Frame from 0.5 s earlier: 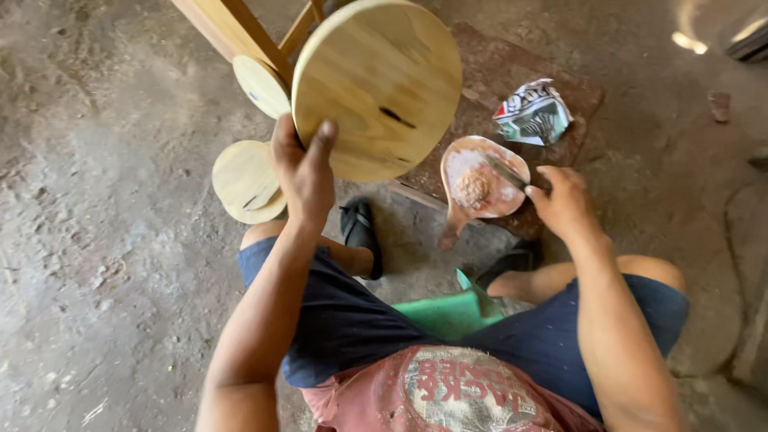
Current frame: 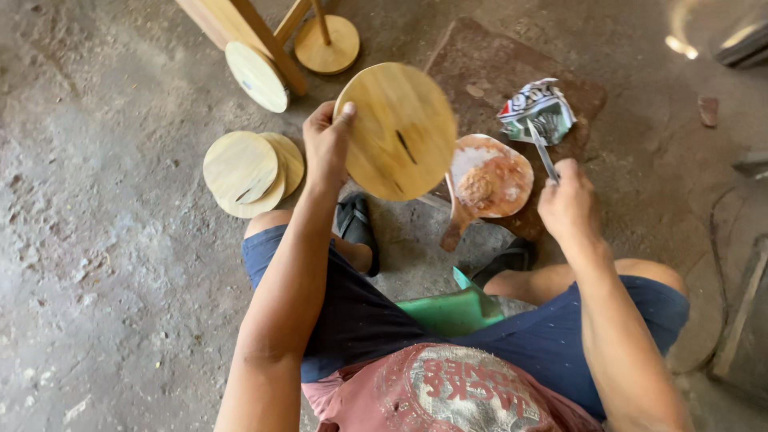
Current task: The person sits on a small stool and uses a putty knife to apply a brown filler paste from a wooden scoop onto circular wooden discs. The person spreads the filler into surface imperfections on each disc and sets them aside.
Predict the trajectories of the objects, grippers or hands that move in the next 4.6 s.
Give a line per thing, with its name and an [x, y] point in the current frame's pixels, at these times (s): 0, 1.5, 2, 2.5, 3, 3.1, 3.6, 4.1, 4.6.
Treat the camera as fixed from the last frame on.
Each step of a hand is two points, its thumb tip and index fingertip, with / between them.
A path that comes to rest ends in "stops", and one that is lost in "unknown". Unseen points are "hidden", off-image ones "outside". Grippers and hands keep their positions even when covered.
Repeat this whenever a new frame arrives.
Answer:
round wooden disc with dark crack: [395, 131] [390, 119] [412, 132] [402, 130] [403, 130] [403, 130] [404, 129] [405, 130] [370, 98]
metal putty knife: [544, 154] [511, 111] [462, 126] [449, 113] [440, 135] [448, 112] [427, 131] [433, 136] [515, 106]
left hand: [349, 104]/[355, 108] [394, 149]/[379, 139] [407, 160]/[409, 182] [392, 149]/[385, 157] [394, 152]/[387, 165] [393, 152]/[386, 164] [395, 152]/[387, 165] [396, 153]/[388, 169] [361, 126]/[358, 138]
right hand: [550, 180]/[552, 164] [496, 113]/[500, 112] [448, 121]/[456, 116] [434, 105]/[431, 97] [426, 123]/[420, 119] [431, 109]/[425, 105] [419, 111]/[415, 114] [427, 115]/[422, 118] [490, 102]/[480, 106]

